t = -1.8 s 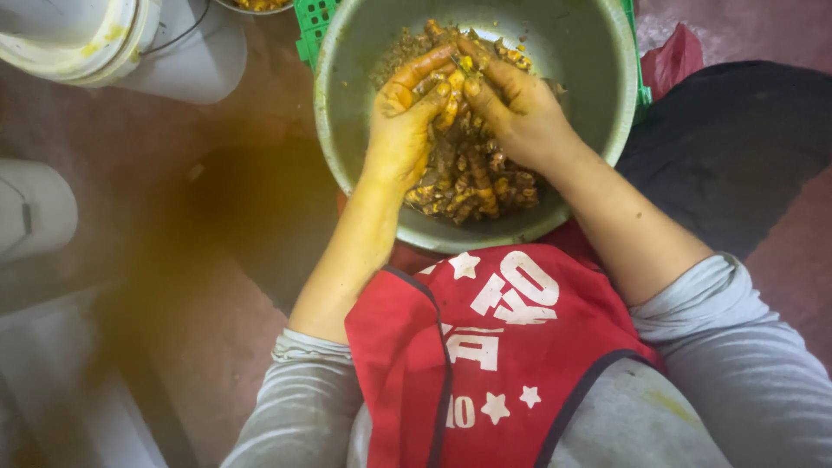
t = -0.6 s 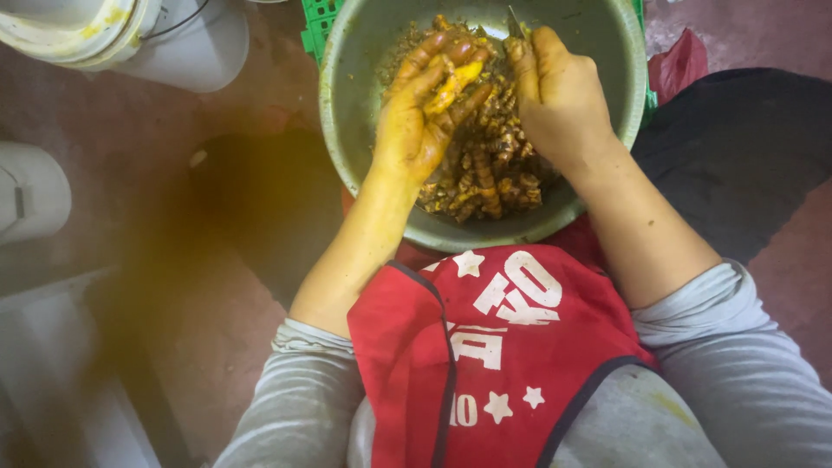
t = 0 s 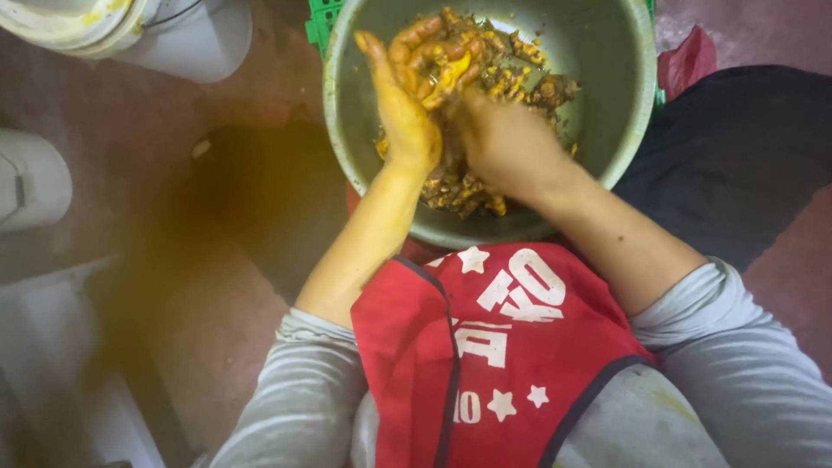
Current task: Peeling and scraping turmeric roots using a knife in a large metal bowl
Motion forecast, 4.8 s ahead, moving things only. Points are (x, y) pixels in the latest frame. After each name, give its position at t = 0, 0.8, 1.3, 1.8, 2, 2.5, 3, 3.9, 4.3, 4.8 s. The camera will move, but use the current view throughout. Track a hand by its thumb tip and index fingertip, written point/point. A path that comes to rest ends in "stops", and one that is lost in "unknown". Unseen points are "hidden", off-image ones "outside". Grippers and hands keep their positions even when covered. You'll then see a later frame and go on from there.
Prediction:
small knife with dark handle: (455, 99) (466, 84) (447, 110) (449, 118) (455, 102) (452, 115) (530, 61) (499, 73) (497, 52) (495, 59)
peeled yellow turmeric root: (451, 74) (439, 84) (432, 83) (443, 90) (445, 89) (433, 78) (488, 86) (452, 48) (464, 57) (462, 55)
left hand: (358, 49)/(434, 27) (360, 47)/(436, 31) (351, 49)/(426, 47) (361, 51)/(452, 49) (372, 46)/(457, 47) (355, 37)/(448, 35) (490, 79)/(471, 17) (449, 45)/(437, 13) (453, 48)/(440, 13) (459, 51)/(442, 17)
right hand: (464, 117)/(470, 115) (464, 109)/(474, 102) (449, 131)/(461, 120) (450, 135)/(459, 120) (456, 136)/(467, 129) (454, 128)/(449, 105) (493, 56)/(511, 37) (479, 73)/(492, 14) (487, 60)/(489, 22) (484, 61)/(487, 22)

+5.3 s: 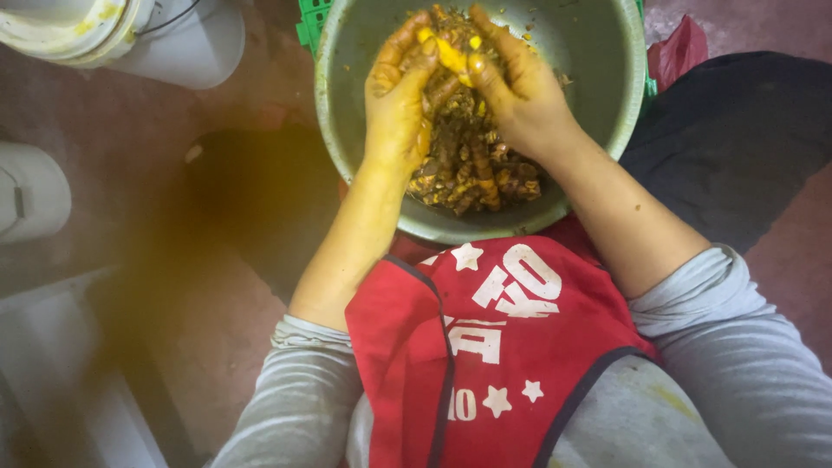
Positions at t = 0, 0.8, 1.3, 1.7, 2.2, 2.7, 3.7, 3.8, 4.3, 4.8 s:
small knife with dark handle: (491, 57) (480, 56) (497, 53) (519, 37) (494, 52) (484, 59) (500, 59) stops
peeled yellow turmeric root: (447, 53) (448, 83) (459, 72) (480, 70) (460, 47) (460, 48) (470, 46) (469, 47) (475, 55) (455, 44)
left hand: (439, 51)/(426, 20) (445, 59)/(450, 38) (453, 60)/(467, 68) (483, 78)/(480, 48) (470, 69)/(466, 43) (457, 74)/(458, 37) (452, 71)/(461, 33) (449, 72)/(462, 32) (446, 85)/(470, 39) (452, 68)/(448, 34)
right hand: (474, 63)/(476, 16) (484, 58)/(482, 85) (481, 64)/(486, 47) (501, 40)/(505, 24) (481, 61)/(507, 60) (471, 70)/(492, 63) (472, 64)/(492, 63) (473, 66)/(492, 62) (473, 76)/(495, 76) (470, 72)/(486, 61)

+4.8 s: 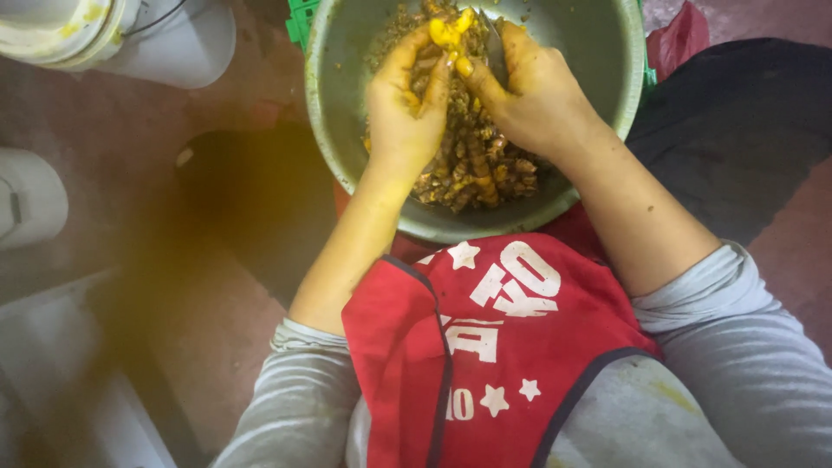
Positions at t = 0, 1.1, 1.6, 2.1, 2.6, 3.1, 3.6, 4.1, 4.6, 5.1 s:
small knife with dark handle: (495, 55) (487, 54) (487, 69) (491, 67) (500, 68) (465, 91) (470, 89) (521, 63) (508, 48) (488, 72)
peeled yellow turmeric root: (450, 34) (453, 33) (425, 93) hidden hidden hidden hidden hidden hidden hidden
left hand: (447, 58)/(442, 23) (453, 60)/(440, 29) (429, 109)/(421, 119) outside (470, 66)/(488, 38) (500, 73)/(503, 69) (450, 118)/(445, 126) (400, 31)/outside (373, 56)/(380, 45) (377, 40)/(389, 42)
right hand: (466, 63)/(481, 51) (460, 65)/(488, 55) (461, 83)/(480, 75) (460, 82)/(486, 80) (467, 82)/(478, 30) (463, 120)/(468, 93) (458, 107)/(461, 75) (514, 43)/(503, 10) (503, 59)/(511, 26) (487, 83)/(487, 62)

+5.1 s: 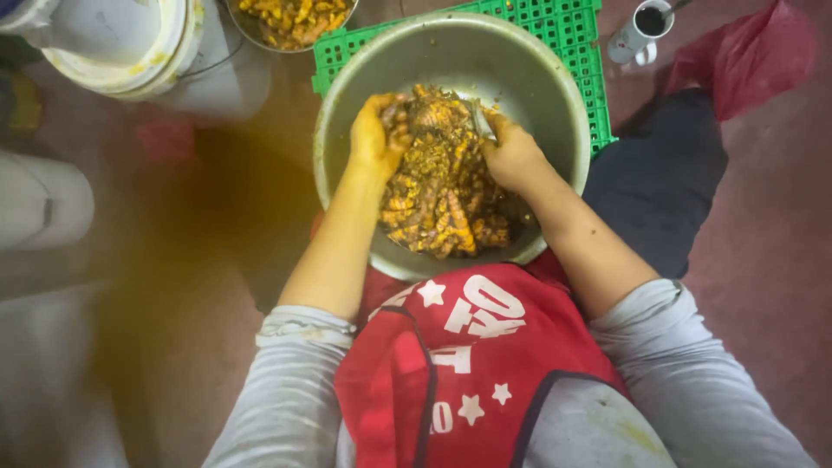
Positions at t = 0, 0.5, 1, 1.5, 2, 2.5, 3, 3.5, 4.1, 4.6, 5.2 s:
small knife with dark handle: (484, 125) (464, 104) (456, 126) (459, 122) (476, 113) (465, 130) (478, 115) (448, 120) (445, 116) (449, 112) (470, 92)
small brown turmeric root: (397, 124) (440, 109) (444, 110) (443, 114) (454, 109) (455, 117) (451, 114) (445, 118) (442, 117) (445, 117) (459, 110)
left hand: (392, 92)/(401, 94) (394, 73)/(451, 76) (391, 79)/(460, 90) (387, 79)/(459, 87) (419, 77)/(468, 72) (413, 71)/(465, 74) (441, 79)/(469, 76) (452, 88)/(454, 70) (448, 91)/(459, 76) (450, 101)/(457, 81) (455, 102)/(461, 87)
right hand: (482, 133)/(484, 117) (471, 116)/(465, 89) (483, 150)/(469, 109) (467, 141)/(470, 121) (490, 138)/(489, 117) (486, 147)/(482, 133) (484, 125)/(482, 114) (455, 125)/(466, 77) (454, 124)/(464, 78) (460, 121)/(462, 78) (477, 96)/(484, 66)

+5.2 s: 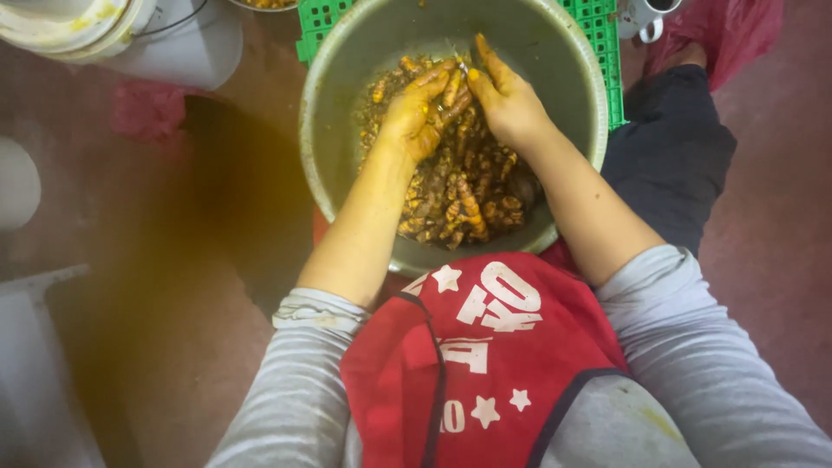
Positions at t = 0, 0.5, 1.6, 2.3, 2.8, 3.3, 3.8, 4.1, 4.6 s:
small knife with dark handle: (465, 70) (453, 100) (452, 75) (463, 65) (465, 65) (458, 81) (464, 73) (467, 62) (468, 61)
left hand: (446, 79)/(454, 63) (439, 90)/(448, 56) (460, 99)/(462, 62) (461, 99)/(459, 60) (456, 95)/(448, 53) (458, 93)/(454, 60) (457, 97)/(451, 61) (459, 106)/(449, 58) (463, 93)/(451, 53)
right hand: (474, 75)/(480, 41) (461, 107)/(464, 60) (470, 81)/(470, 55) (471, 77)/(469, 51) (475, 76)/(474, 51) (465, 83)/(472, 42) (464, 82)/(472, 45) (475, 72)/(471, 68) (478, 69)/(473, 78)

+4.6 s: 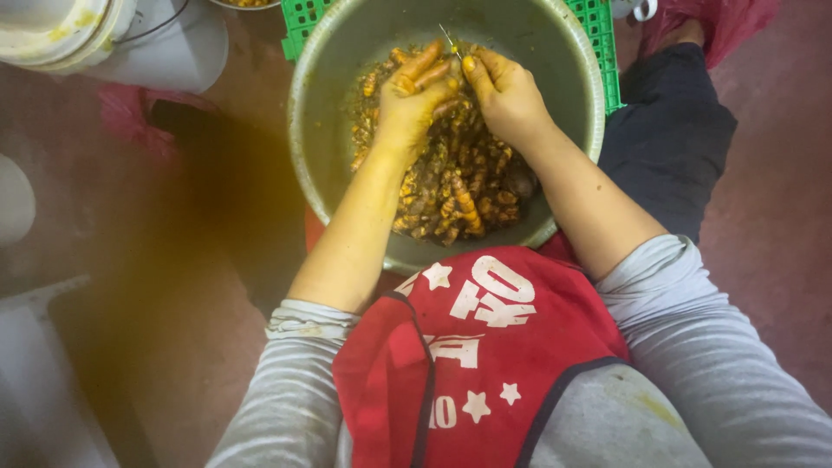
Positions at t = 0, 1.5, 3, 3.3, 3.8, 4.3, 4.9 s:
small knife with dark handle: (458, 53) (477, 41) (470, 40) (448, 60) (469, 41) (464, 63) (478, 50)
left hand: (454, 86)/(441, 45) (455, 71)/(437, 43) (449, 79)/(440, 55) (444, 76)/(433, 55) (446, 75)/(437, 50) (457, 80)/(446, 55) (441, 69)/(432, 49)
right hand: (468, 62)/(463, 71) (482, 46)/(471, 63) (468, 59)/(471, 23) (454, 73)/(462, 28) (471, 55)/(455, 43) (465, 65)/(450, 51) (477, 56)/(463, 35)

